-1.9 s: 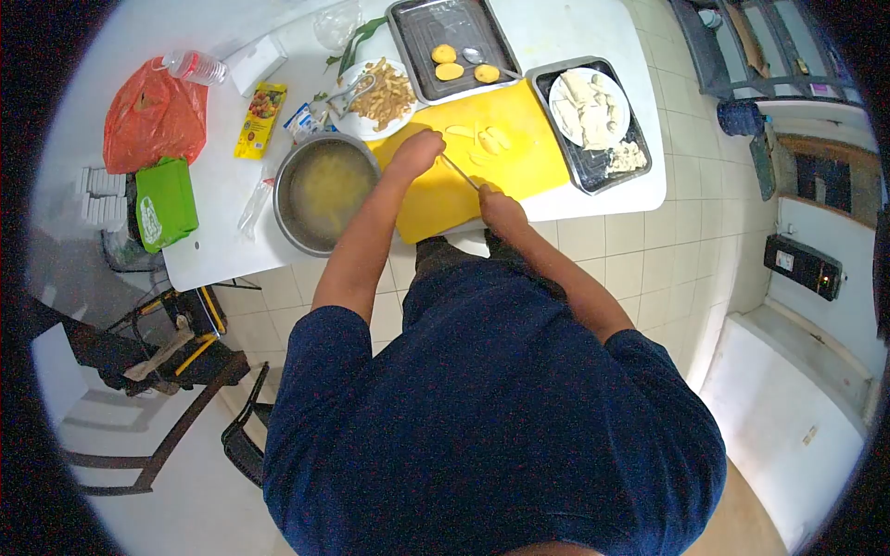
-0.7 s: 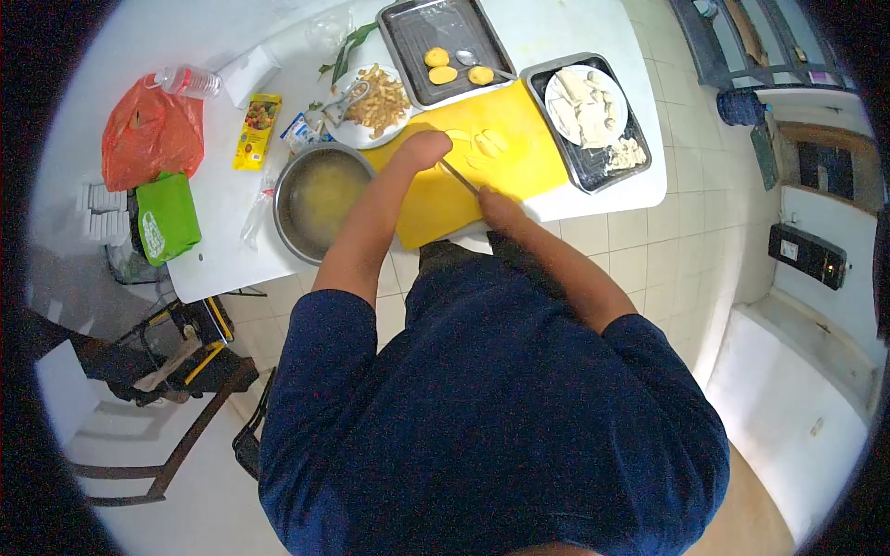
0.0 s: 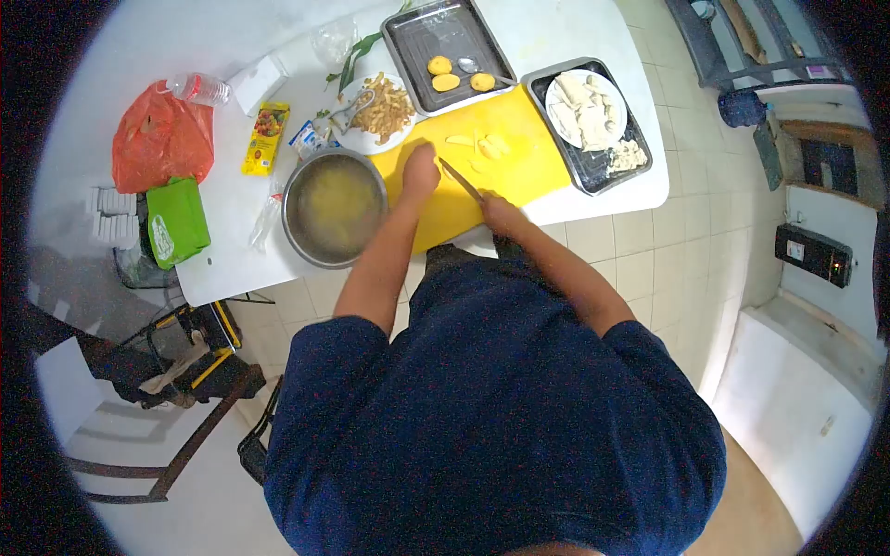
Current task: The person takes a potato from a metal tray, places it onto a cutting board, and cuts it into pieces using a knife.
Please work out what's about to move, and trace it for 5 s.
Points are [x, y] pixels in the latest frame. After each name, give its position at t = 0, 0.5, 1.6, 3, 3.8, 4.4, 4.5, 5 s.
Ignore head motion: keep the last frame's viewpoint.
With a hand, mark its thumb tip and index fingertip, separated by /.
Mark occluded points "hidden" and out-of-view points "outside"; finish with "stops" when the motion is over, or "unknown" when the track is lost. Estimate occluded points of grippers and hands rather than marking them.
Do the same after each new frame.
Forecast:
kitchen knife: [463, 182] [491, 187] [501, 175] [469, 185] [458, 185] [462, 188] [463, 190] [467, 193]
peeled potato piece: [437, 163] [444, 173] [443, 167] [446, 179] stops
left hand: [435, 160]/[433, 160] [452, 179]/[445, 174] [458, 165]/[451, 161] [448, 179]/[447, 179] stops
right hand: [482, 204]/[484, 203] [512, 217]/[514, 215] [519, 204]/[525, 203] [494, 210]/[497, 208] [479, 213]/[483, 213] [482, 221]/[486, 218] [485, 221]/[489, 217] [490, 224]/[494, 223]

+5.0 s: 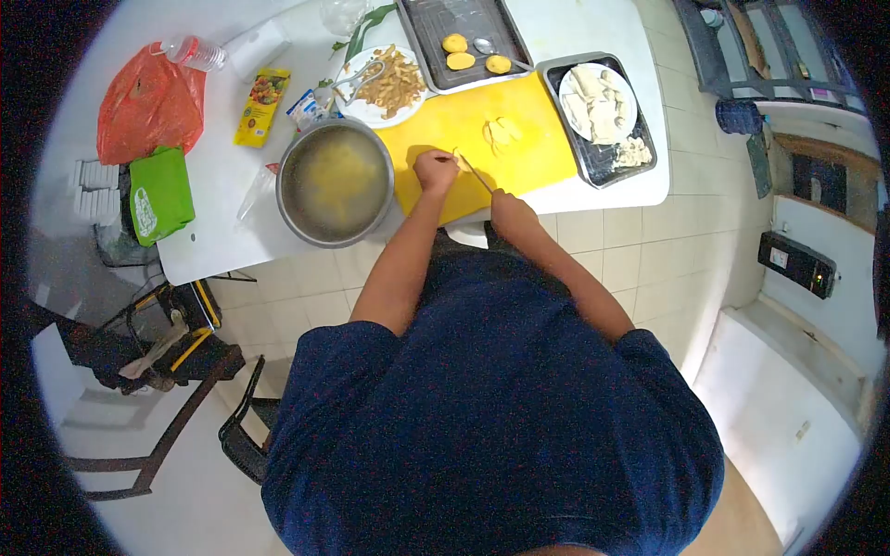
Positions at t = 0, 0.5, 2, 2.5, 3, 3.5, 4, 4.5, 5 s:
kitchen knife: [478, 177] [482, 183] [475, 171] [479, 172] [487, 176] [487, 180] [508, 165] [477, 163] [474, 164]
right hand: [500, 209]/[503, 208] [503, 218]/[505, 214] [505, 208]/[506, 204] [507, 204]/[509, 198] [510, 204]/[513, 202] [513, 214]/[514, 209] [528, 203]/[530, 199] [500, 191]/[504, 190] [496, 191]/[499, 190]

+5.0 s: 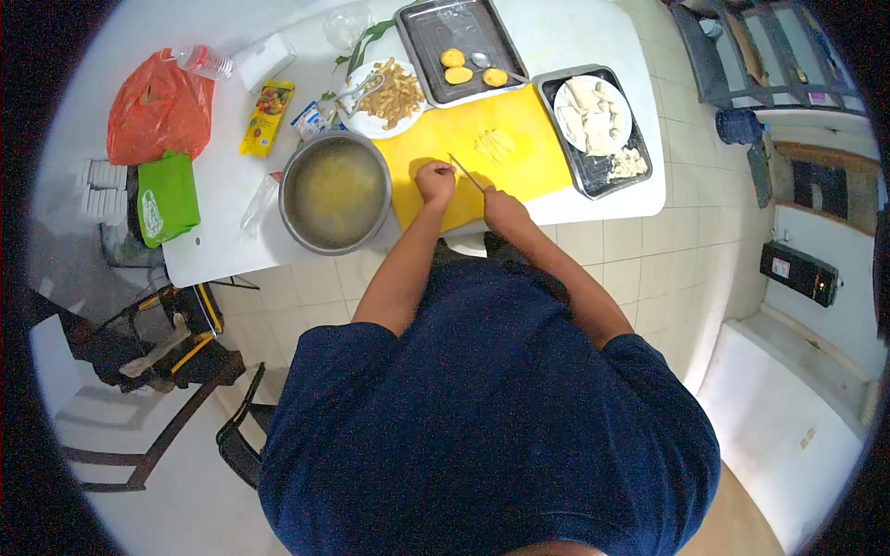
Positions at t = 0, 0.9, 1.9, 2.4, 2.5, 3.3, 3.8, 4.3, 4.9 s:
kitchen knife: [469, 175] [469, 178] [473, 188] [478, 195] [478, 194] [474, 169] [466, 176] stops
right hand: [490, 202]/[494, 201] [487, 210]/[491, 210] [489, 220]/[494, 221] [498, 227]/[501, 227] [499, 226]/[502, 226] [496, 199]/[500, 198] [485, 202]/[489, 201] [485, 209]/[489, 206] [485, 212]/[487, 210]

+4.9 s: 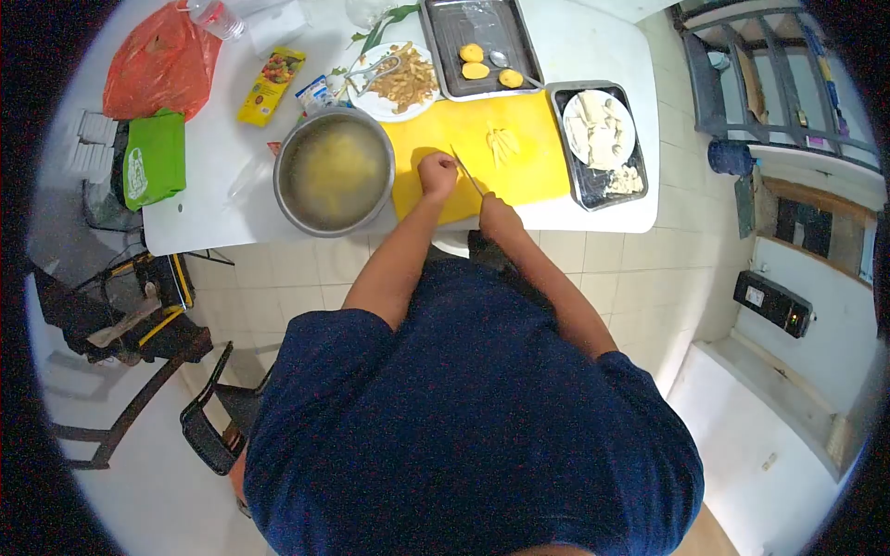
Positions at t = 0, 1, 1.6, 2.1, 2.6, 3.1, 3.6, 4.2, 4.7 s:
kitchen knife: [469, 175] [475, 186] [475, 187] [473, 178] [472, 173] [469, 168] [472, 163] [485, 175] [511, 163]
left hand: [450, 164]/[451, 163] [456, 162]/[452, 164] [456, 163]/[453, 164] [455, 159]/[453, 159] [456, 158]/[454, 159] [453, 159]/[453, 159] [457, 158]/[454, 160] [458, 158]/[454, 154] [468, 158]/[468, 150]
right hand: [486, 211]/[488, 208] [494, 222]/[496, 221] [494, 223]/[495, 222] [483, 210]/[488, 210] [489, 207]/[492, 207] [490, 201]/[492, 200] [493, 196]/[496, 194] [505, 212]/[506, 205] [520, 198]/[523, 196]

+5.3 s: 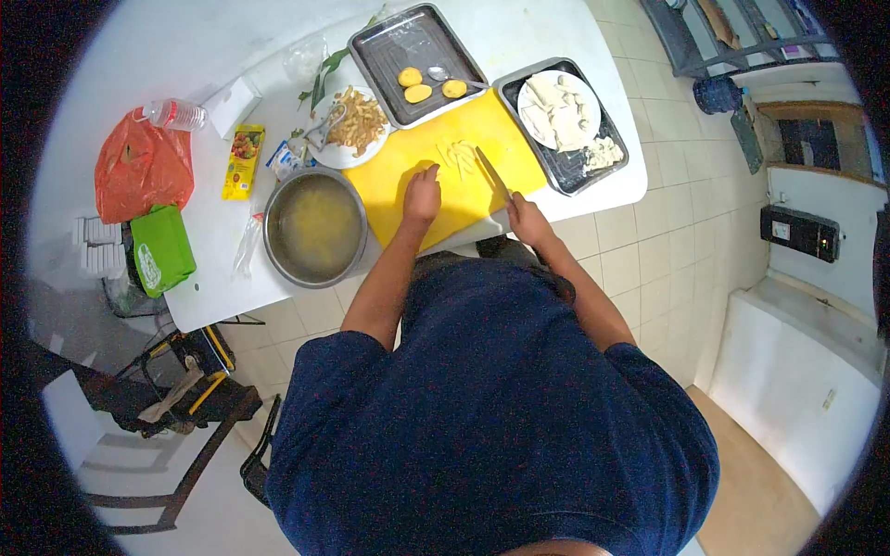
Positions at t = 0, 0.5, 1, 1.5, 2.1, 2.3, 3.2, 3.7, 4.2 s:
kitchen knife: [494, 175] [478, 173] [494, 170] [520, 176] [505, 174] [489, 180] [346, 214] [448, 174] [464, 180]
bunch of potato strips: [459, 157] [459, 157] [459, 157] [459, 157] [449, 161] [442, 169] [310, 225] hidden hidden
left hand: [436, 184]/[437, 177] [364, 196]/[363, 193] [308, 219]/[281, 211] [477, 175]/[449, 136] [447, 175]/[443, 163] [441, 179]/[436, 168] [295, 228]/[292, 227] [420, 178]/[421, 166] [424, 172]/[418, 170]
right hand: [509, 205]/[513, 202] [492, 202]/[497, 202] [503, 199]/[509, 204] [530, 206]/[536, 210] [516, 206]/[522, 207] [503, 209]/[508, 207] [376, 228]/[384, 222] [467, 198]/[477, 198] [484, 207]/[492, 205]

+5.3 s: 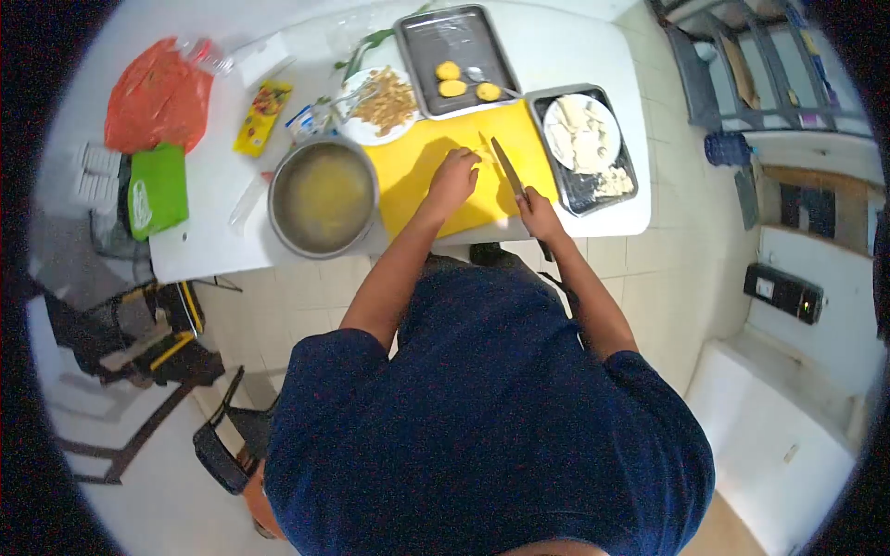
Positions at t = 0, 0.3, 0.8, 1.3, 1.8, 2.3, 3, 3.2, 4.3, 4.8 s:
kitchen knife: [508, 168] [540, 191] [486, 185] [464, 190] [457, 184] [455, 183] [460, 199] [457, 194] [450, 183] [450, 183]
small potato slice: [481, 157] [491, 159] [429, 169] [437, 177] [438, 175] [439, 175] [438, 175] stops
left hand: [473, 171]/[478, 164] [487, 163]/[491, 156] [432, 174]/[425, 167] [440, 182]/[435, 181] stops
right hand: [518, 198]/[526, 201] [546, 221]/[553, 228] [501, 213]/[507, 214] [480, 217]/[486, 217] [476, 210]/[479, 208] [474, 212]/[477, 211] [479, 228]/[481, 225] [473, 221]/[477, 219] [470, 211]/[472, 211] [469, 212]/[470, 210]

